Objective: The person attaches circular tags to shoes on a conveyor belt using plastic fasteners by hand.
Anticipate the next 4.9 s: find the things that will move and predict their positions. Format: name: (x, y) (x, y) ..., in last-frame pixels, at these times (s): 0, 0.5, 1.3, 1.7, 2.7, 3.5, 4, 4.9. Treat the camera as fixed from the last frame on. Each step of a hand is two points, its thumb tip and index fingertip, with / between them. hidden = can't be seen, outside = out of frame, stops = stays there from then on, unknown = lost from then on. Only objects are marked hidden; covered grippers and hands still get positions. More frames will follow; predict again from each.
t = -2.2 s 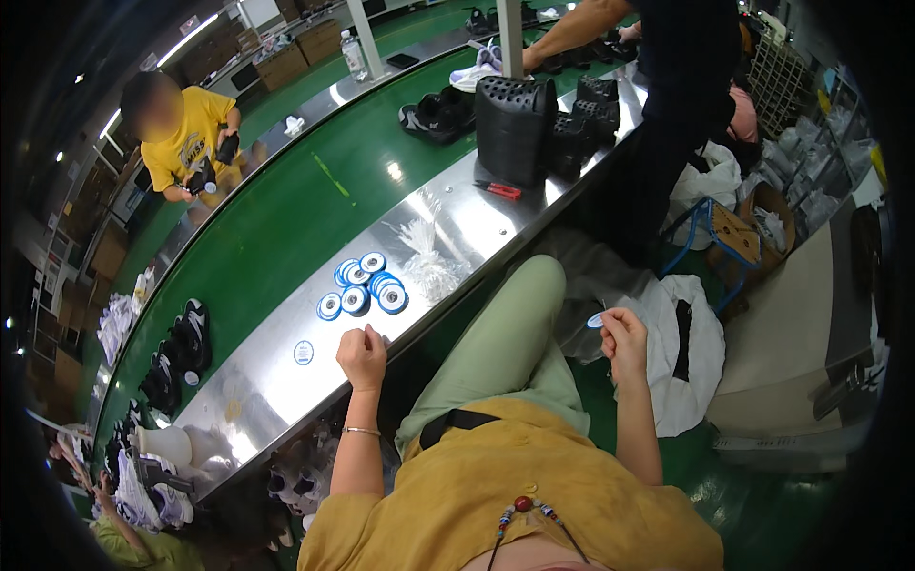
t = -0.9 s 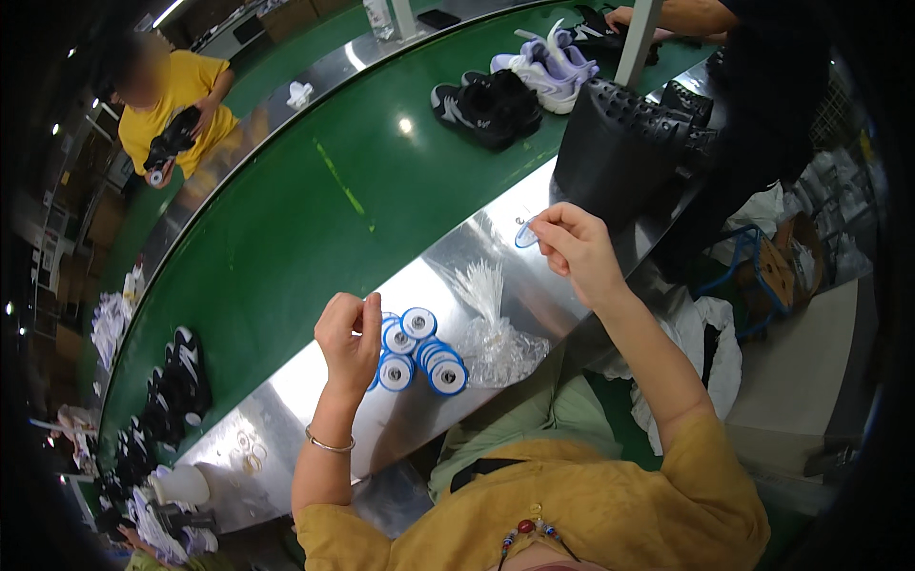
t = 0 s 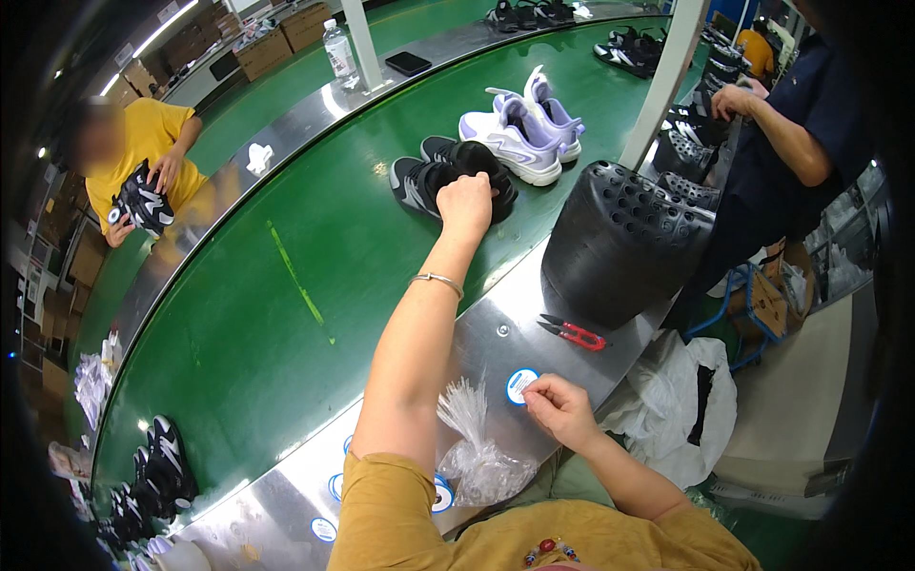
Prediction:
pair of black and grey sneakers: (446, 180) (343, 296) (324, 323) (320, 329) (306, 339) (298, 345) (290, 351) (283, 359)
round blue and white tag: (522, 385) (512, 383) hidden hidden hidden (314, 385) (309, 387) (302, 394)
thin clear plastic fastener: hidden hidden (339, 351) (322, 358) (321, 358) (302, 364) (295, 366) (287, 373)
left hand: (494, 192)/(479, 191) (367, 320)/(356, 305) (317, 356)/(321, 348) (311, 356)/(315, 355) (313, 359)/(317, 362) (296, 369)/(301, 358) (294, 378)/(291, 356) (288, 383)/(284, 361)
right hand: (527, 398)/(525, 399) (517, 382)/(516, 387) (352, 350)/(356, 349) (330, 358)/(335, 352) (320, 349)/(330, 350) (303, 359)/(307, 360) (299, 365)/(302, 364) (294, 377)/(295, 376)

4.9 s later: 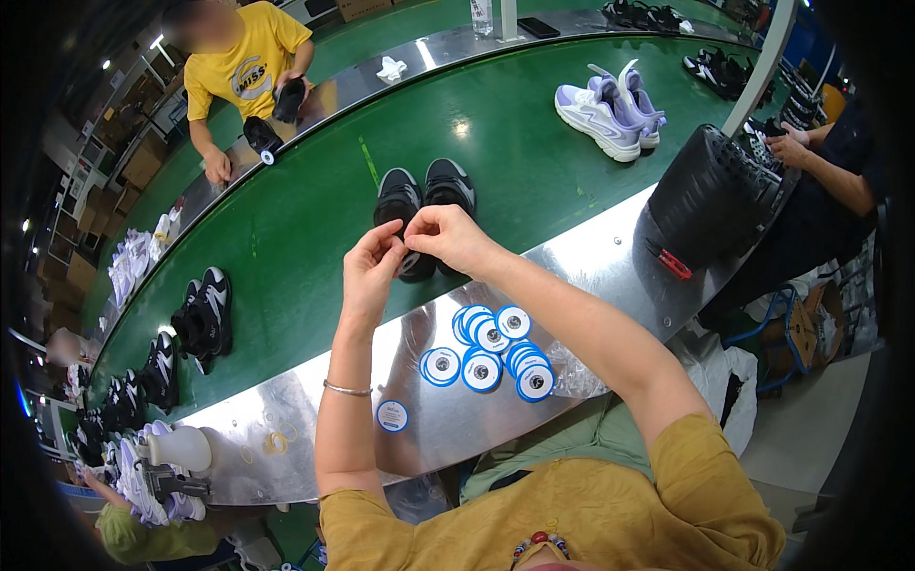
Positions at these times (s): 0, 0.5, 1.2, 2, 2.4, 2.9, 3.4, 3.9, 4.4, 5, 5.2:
pair of black and grey sneakers: (425, 203) (417, 204) (407, 227) stops
round blue and white tag: (407, 263) (401, 264) (380, 297) stops
round blue and white tag: (513, 323) (513, 323) (513, 323) (513, 323) (513, 323) (513, 323) (513, 323) (513, 323) (513, 306) (564, 322) (574, 321)
thin clear plastic fastener: hidden hidden hidden hidden hidden hidden (621, 239) (672, 304) (636, 323) (587, 319) (594, 315)
left hand: (401, 243)/(402, 223) (401, 245)/(402, 229) (387, 354)/(382, 342) (532, 274)/(529, 264) (525, 259)/(522, 255) (569, 273)/(571, 267) (598, 345)/(601, 328) (527, 315)/(512, 293) (518, 307)/(501, 308) (562, 323)/(558, 316) (574, 326)/(567, 315)

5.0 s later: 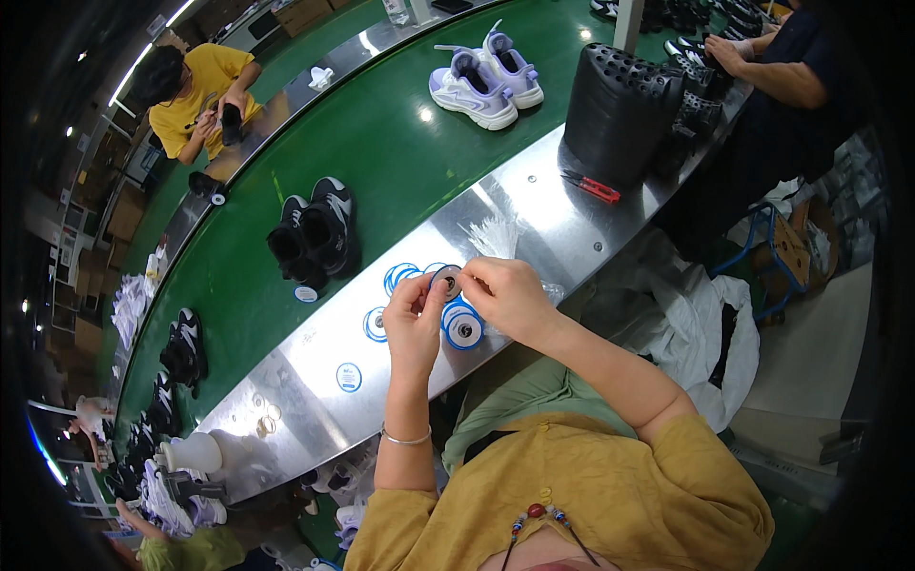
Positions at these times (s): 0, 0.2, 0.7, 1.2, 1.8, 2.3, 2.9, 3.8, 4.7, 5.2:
white and lavender sneaker: (473, 94) (473, 94) (473, 94) (473, 94) (471, 104) (461, 125) (459, 126) (453, 123) (447, 131) (442, 135)
round blue and white tag: (446, 283) (453, 280) (470, 275) (497, 209) (527, 162) hidden hidden (477, 162) (462, 172) (456, 174)
thin clear plastic fastener: (460, 276) (466, 271) (473, 270) (491, 199) (526, 156) (472, 155) (462, 155) (469, 151) (446, 161) (442, 163)
left hand: (442, 283)/(441, 278) (451, 284)/(445, 276) (466, 273)/(467, 270) (480, 192)/(481, 193) (472, 130)/(477, 117) (457, 162)/(459, 161) (448, 158)/(449, 162) (467, 156)/(468, 158) (449, 166)/(446, 154) (445, 169)/(443, 157)
right hand: (466, 277)/(472, 279) (472, 272)/(482, 280) (482, 278)/(481, 271) (505, 205)/(503, 205) (526, 162)/(525, 164) (492, 152)/(491, 152) (480, 154)/(478, 152) (474, 144)/(473, 149) (453, 161)/(456, 163) (446, 166)/(449, 164)

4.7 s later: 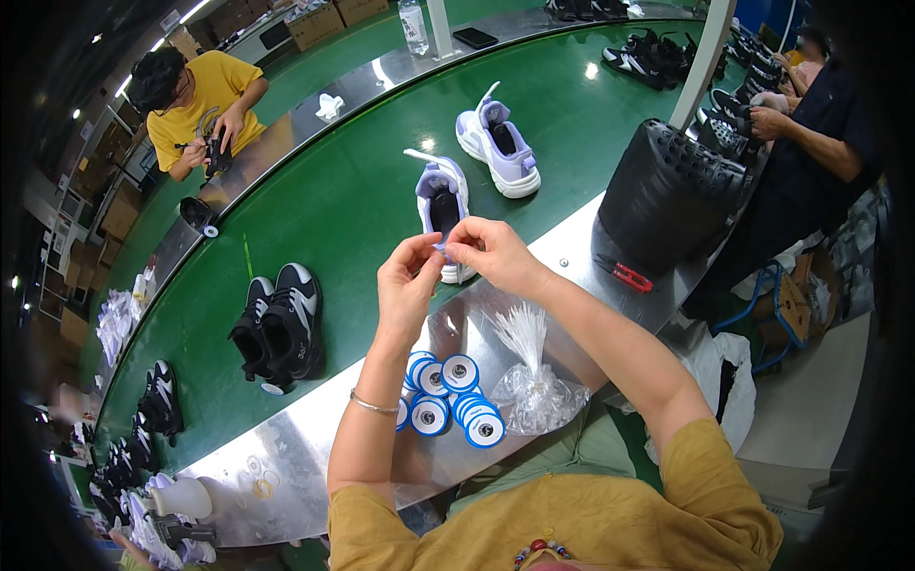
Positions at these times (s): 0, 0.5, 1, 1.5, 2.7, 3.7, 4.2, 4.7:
white and lavender sneaker: (445, 210) (439, 214) (437, 226) (434, 229) (422, 227) (433, 229) (432, 237) (414, 240)
left hand: (444, 255)/(441, 237) (439, 258)/(438, 240) (414, 223)/(392, 210) (413, 222)/(411, 212) (440, 261)/(397, 223) (451, 273)/(422, 231) (448, 282)/(422, 250) (411, 273)/(397, 258)
right hand: (449, 248)/(452, 250) (441, 255)/(444, 251) (447, 222)/(444, 211) (445, 206)/(442, 200) (476, 233)/(471, 213) (475, 253)/(450, 243) (483, 261)/(446, 256) (481, 217)/(462, 201)

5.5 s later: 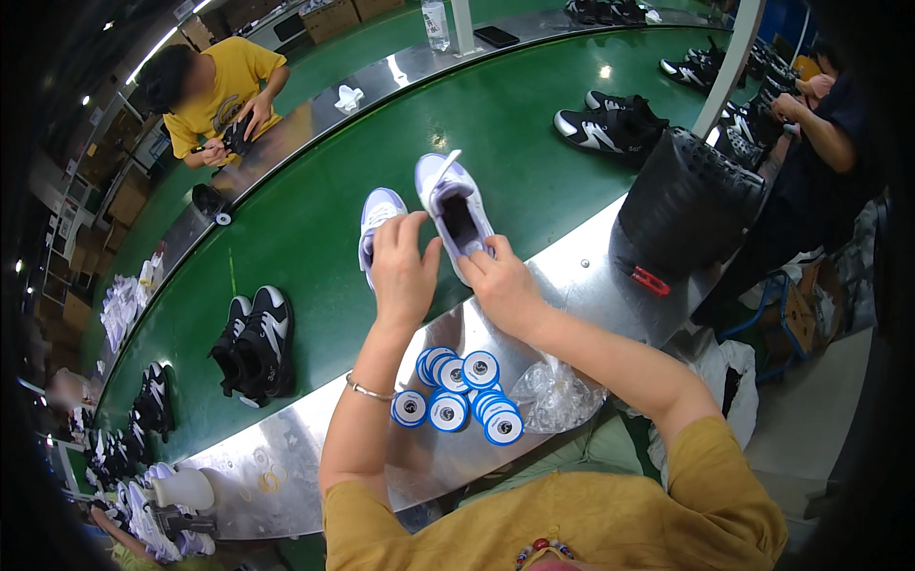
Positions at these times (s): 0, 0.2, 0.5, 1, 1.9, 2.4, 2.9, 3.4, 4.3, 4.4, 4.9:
white and lavender sneaker: (456, 214) (454, 218) (456, 217) (446, 217) (433, 224) (408, 247) (390, 263) (388, 264) (392, 249) (389, 250) (377, 274)
left hand: (426, 235)/(417, 215) (447, 224)/(432, 203) (432, 222)/(437, 202) (427, 236)/(436, 220) (439, 263)/(442, 235) (426, 285)/(429, 261) (411, 314)/(414, 294) (400, 315)/(399, 301) (363, 243)/(369, 230) (360, 239)/(359, 220) (534, 366)/(531, 353)
right hand: (477, 275)/(471, 266) (472, 289)/(468, 274) (474, 292)/(461, 270) (465, 237)/(467, 222) (463, 254)/(462, 245) (396, 220)/(390, 208) (405, 246)/(399, 244) (431, 264)/(423, 260) (531, 241)/(524, 234) (549, 267)/(546, 263) (541, 311)/(546, 312)

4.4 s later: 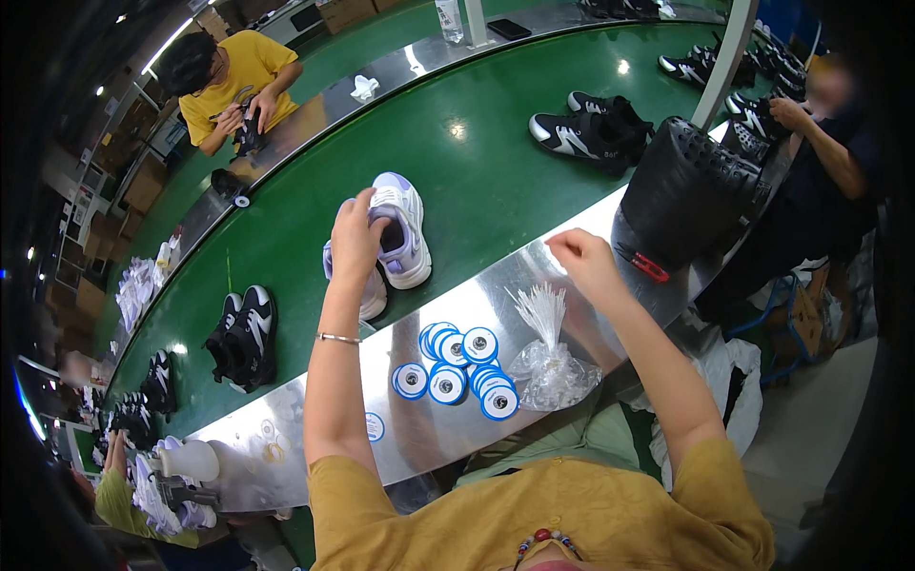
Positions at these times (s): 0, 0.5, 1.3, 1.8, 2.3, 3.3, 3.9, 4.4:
white and lavender sneaker: (400, 230) (388, 249) stops
round blue and white tag: (479, 344) (479, 344) (479, 344) (479, 344) (479, 344) (511, 352) (539, 350) (568, 321)
thin clear plastic fastener: hidden hidden (567, 247) (592, 267) (600, 331) (529, 345) (545, 346) (566, 315)
left hand: (374, 219)/(373, 201) (533, 345)/(530, 331) (565, 352)/(560, 337) (487, 358)/(486, 346) (496, 342)/(477, 327) (513, 351)/(519, 342) (529, 354)/(535, 345) (559, 322)/(557, 319)
right hand: (551, 251)/(549, 247) (543, 294)/(549, 296) (573, 242)/(568, 242) (608, 282)/(598, 274) (600, 339)/(598, 335) (537, 347)/(541, 347) (555, 355)/(558, 358) (571, 327)/(567, 320)

